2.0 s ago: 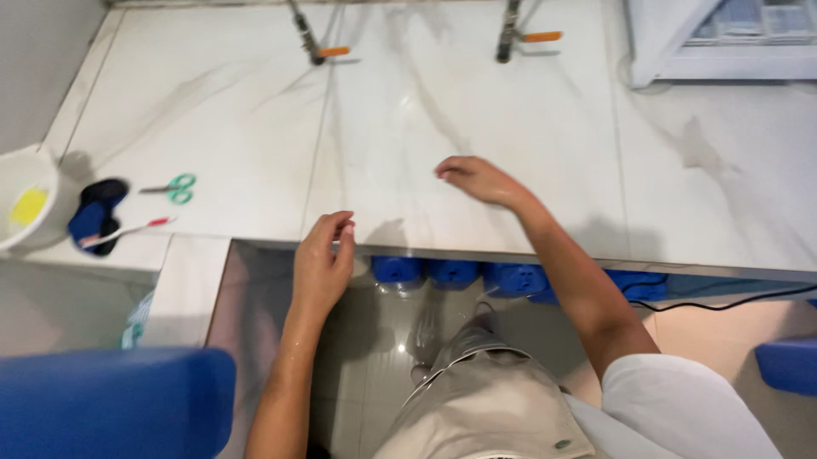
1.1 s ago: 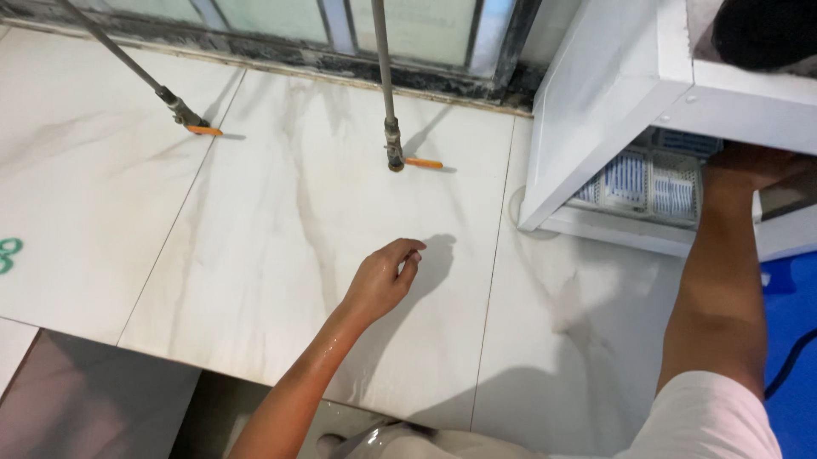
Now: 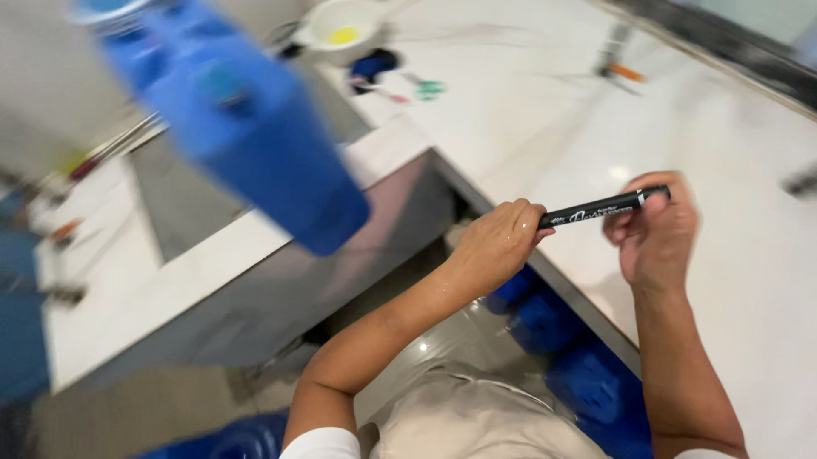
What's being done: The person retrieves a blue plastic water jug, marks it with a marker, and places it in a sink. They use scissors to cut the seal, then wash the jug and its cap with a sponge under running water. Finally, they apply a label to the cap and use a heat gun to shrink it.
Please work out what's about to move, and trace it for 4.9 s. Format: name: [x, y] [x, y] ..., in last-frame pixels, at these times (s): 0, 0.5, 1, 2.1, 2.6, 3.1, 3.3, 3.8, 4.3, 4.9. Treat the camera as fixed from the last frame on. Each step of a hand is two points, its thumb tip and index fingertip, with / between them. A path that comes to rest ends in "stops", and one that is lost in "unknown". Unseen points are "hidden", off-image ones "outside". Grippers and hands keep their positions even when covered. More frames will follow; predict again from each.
black marker: [603, 208] [396, 181] [475, 80] [362, 95] stops
black marker cap: hidden [357, 227] [357, 193] [185, 102] [187, 101] [188, 99] [189, 98] [191, 104] stops
left hand: [554, 234]/[541, 219] [360, 232]/[360, 252] [368, 193]/[356, 207] [208, 88]/[201, 97] [210, 87]/[204, 97] [210, 85]/[202, 93] [213, 87]/[206, 94] [216, 92]/[208, 102] stops
right hand: [664, 200]/[635, 195] [364, 200]/[375, 213] [494, 14]/[495, 63] [323, 84]/[341, 94] [325, 84]/[342, 96] [322, 88]/[342, 100] [325, 87]/[349, 98] stops

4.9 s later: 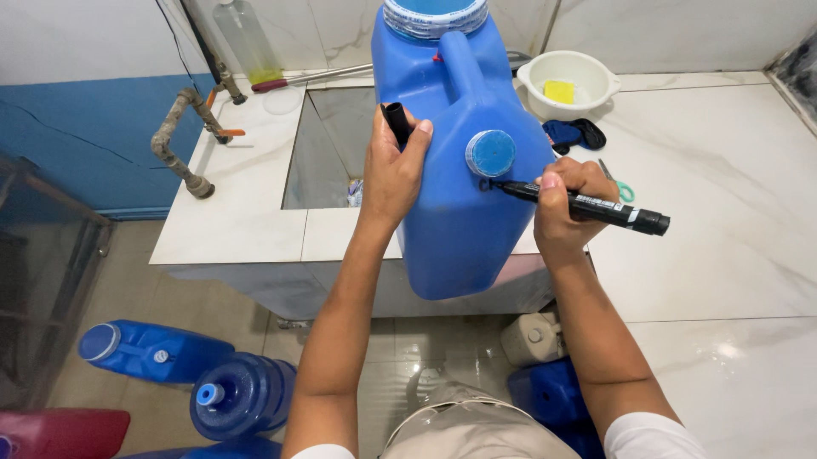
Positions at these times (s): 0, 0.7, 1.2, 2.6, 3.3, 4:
black marker: [585, 205] [580, 212] [579, 209] outside outside outside
black marker cap: [397, 122] [393, 126] [391, 126] outside outside hidden
left hand: [427, 124]/[413, 127] [422, 126]/[408, 131] [419, 128]/[406, 132] outside outside outside
right hand: [548, 175]/[556, 194] [543, 179]/[553, 199] [543, 177]/[551, 197] outside outside outside

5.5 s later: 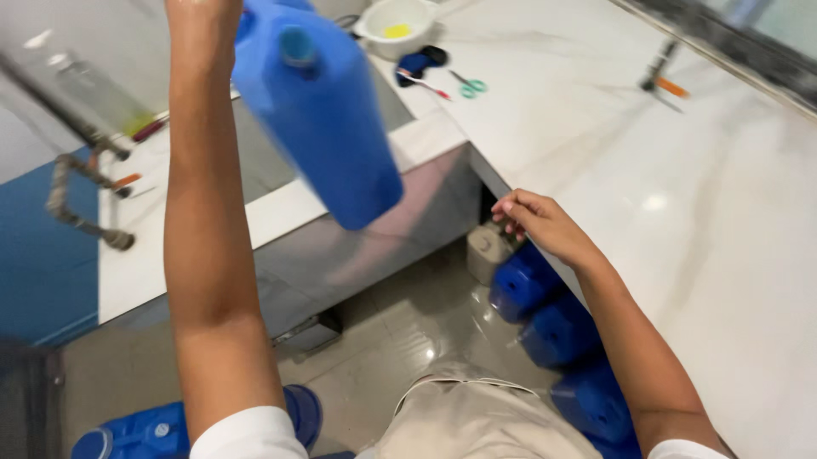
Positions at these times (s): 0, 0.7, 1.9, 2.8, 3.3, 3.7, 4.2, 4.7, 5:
blue plastic water jug: [317, 108] [254, 89] [321, 149] [302, 153] [293, 151] [298, 146] [325, 146] [354, 148] [353, 149]
green-handled scissors: [467, 84] [467, 84] [467, 84] [467, 84] [467, 84] [467, 84] [485, 107] [448, 125] [396, 130]
large plastic seal band: hidden [294, 26] [376, 148] [330, 134] [318, 138] [350, 114] [381, 158] [410, 165] [407, 165]
small plastic seal band: hidden hidden [284, 171] hidden hidden hidden hidden [320, 183] [319, 181]
small blue screw cap: [297, 48] [118, 56] [279, 174] [247, 175] [227, 175] [238, 157] [274, 171] [316, 189] [315, 186]
orange valve lever: [94, 158] hidden [119, 173] [91, 164] stops
left hand: outside [221, 34]/[206, 30] [100, 155]/[104, 171] [296, 136]/[282, 137] [264, 130]/[249, 126] [287, 116]/[276, 112] [332, 143]/[332, 134] [374, 167]/[371, 160] [372, 165]/[368, 158]
right hand: [507, 205]/[495, 214] [307, 152]/[296, 142] [332, 114]/[343, 104] [244, 77]/[255, 87] [241, 90]/[242, 97] [234, 87]/[232, 94] [487, 119]/[497, 111] [454, 129]/[452, 135] [405, 128]/[405, 153]

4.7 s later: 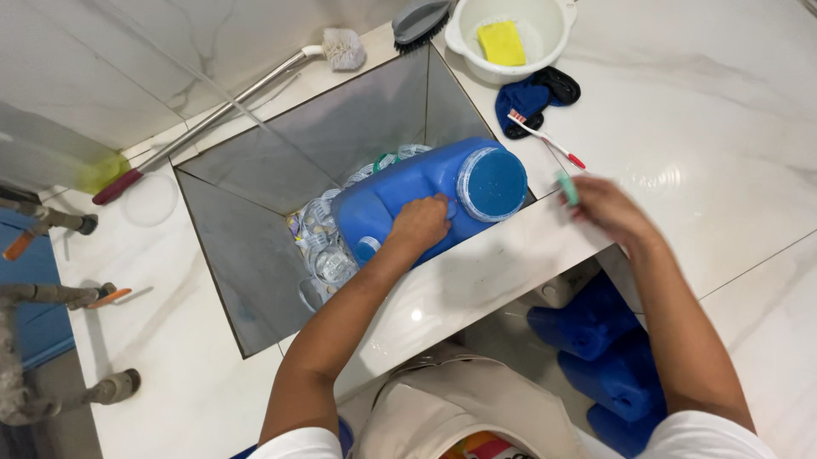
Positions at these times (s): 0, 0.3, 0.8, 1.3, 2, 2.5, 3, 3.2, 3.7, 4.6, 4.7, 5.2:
blue plastic water jug: [421, 201] [419, 202] [416, 203] [419, 203] [405, 214] [345, 202] [343, 197] [340, 216] [320, 247] [329, 204] [329, 206] [346, 208]
green-handled scissors: [566, 185] [505, 205] [494, 157] [459, 175] [426, 144] [464, 73] [424, 194] [393, 109] [166, 108] [353, 162] [370, 176] [438, 175]
large plastic seal band: [467, 189] [463, 188] [462, 191] [469, 209] [448, 209] [432, 113] [415, 144] stops
small plastic seal band: [369, 242] [368, 241] [367, 240] [367, 245] [346, 258] hidden hidden hidden hidden [351, 175] [360, 182] [418, 183]
small blue screw cap: [365, 251] [364, 249] [363, 248] [362, 253] [341, 266] hidden hidden hidden hidden [357, 168] [366, 175] [426, 179]
left hand: [444, 222]/[437, 209] [442, 220]/[435, 207] [441, 219]/[435, 207] [441, 224]/[435, 212] [422, 231]/[411, 219] [323, 211]/[306, 203] [313, 201]/[303, 198] [301, 226]/[292, 219] [315, 254]/[303, 242] [276, 148]/[287, 154] [282, 153]/[289, 158] [330, 168]/[347, 178]
right hand: [567, 185]/[557, 186] [506, 190]/[503, 224] [488, 140]/[485, 171] [482, 169]/[475, 156] [441, 151]/[434, 130] [470, 90]/[489, 80] [418, 191]/[427, 178] [388, 97]/[395, 98] [190, 107]/[184, 113] [380, 169]/[398, 187] [395, 172]/[410, 200] [451, 160]/[480, 202]

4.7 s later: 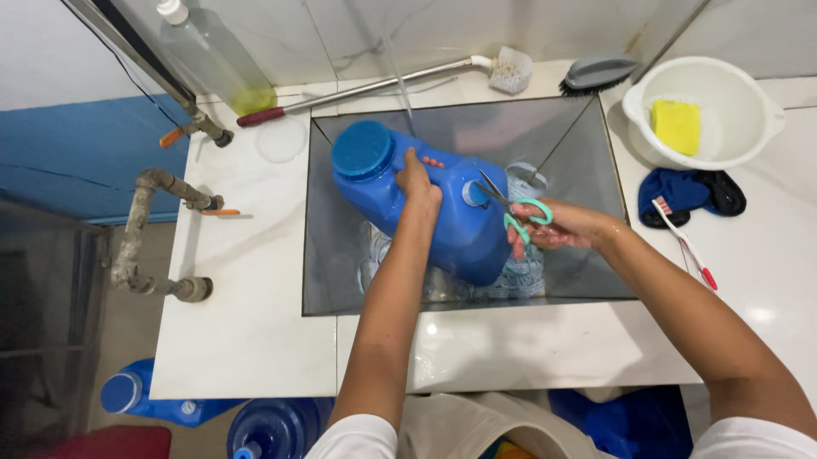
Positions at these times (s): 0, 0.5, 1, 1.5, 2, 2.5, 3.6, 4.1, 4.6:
blue plastic water jug: [429, 207] [446, 216] [455, 217] [465, 219] [468, 221] [472, 222] [475, 222] [473, 219] [469, 214]
green-handled scissors: [516, 212] [579, 236] [601, 247] [610, 258] [617, 264] [616, 270] [603, 289] [560, 228] [544, 227]
small plastic seal band: [468, 196] [526, 222] [539, 228] [549, 236] [554, 240] [559, 244] [558, 255] [556, 257] [548, 258]
small blue screw cap: [477, 193] [537, 222] [550, 228] [560, 236] [564, 241] [568, 245] [569, 256] [564, 258] [559, 260]
left hand: [410, 140]/[413, 148] [449, 173]/[460, 188] [461, 179]/[472, 193] [474, 183]/[484, 198] [479, 186]/[488, 199] [484, 188]/[494, 203] [490, 191]/[500, 208] [493, 183]/[504, 199] [491, 178]/[498, 193]
right hand: [516, 205]/[517, 238] [579, 217]/[591, 272] [604, 223]/[604, 279] [618, 233]/[614, 290] [626, 243]/[615, 299] [626, 248]/[613, 305] [595, 283]/[601, 317] [566, 249]/[575, 225] [556, 240]/[560, 221]

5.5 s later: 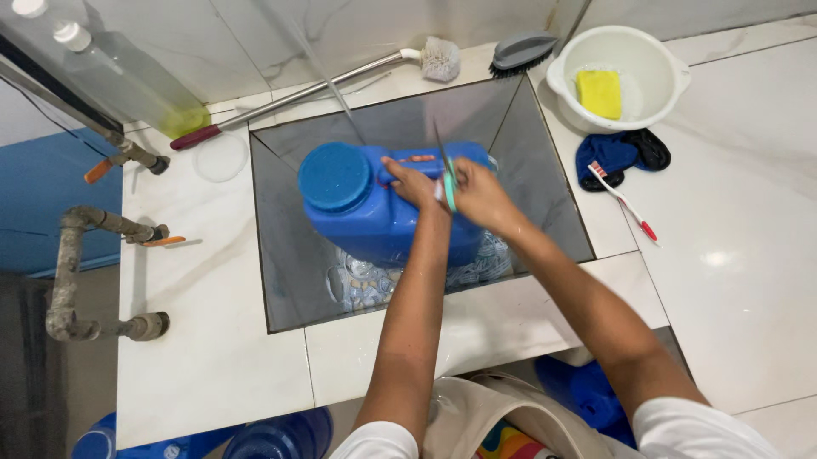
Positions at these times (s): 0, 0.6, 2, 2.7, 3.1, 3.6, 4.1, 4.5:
blue plastic water jug: [389, 207] [378, 223] [415, 211] [391, 215] [389, 213] [380, 212] stops
green-handled scissors: [447, 172] [349, 95] [640, 177] stops
small blue screw cap: [472, 234] [450, 234] [506, 203] [466, 192] [463, 187] hidden hidden hidden
left hand: [378, 155]/[402, 160] [361, 196]/[382, 201] [412, 168]/[434, 172] [369, 169]/[392, 173] [369, 164]/[390, 169] [351, 163]/[374, 166] [355, 159]/[374, 163] [348, 162]/[371, 164]
right hand: [437, 193]/[441, 184] [342, 103]/[349, 93] [548, 175]/[543, 190] [460, 201]/[482, 181] [452, 186]/[477, 177] [453, 164]/[453, 160] [442, 207]/[434, 189] [446, 201]/[446, 184]

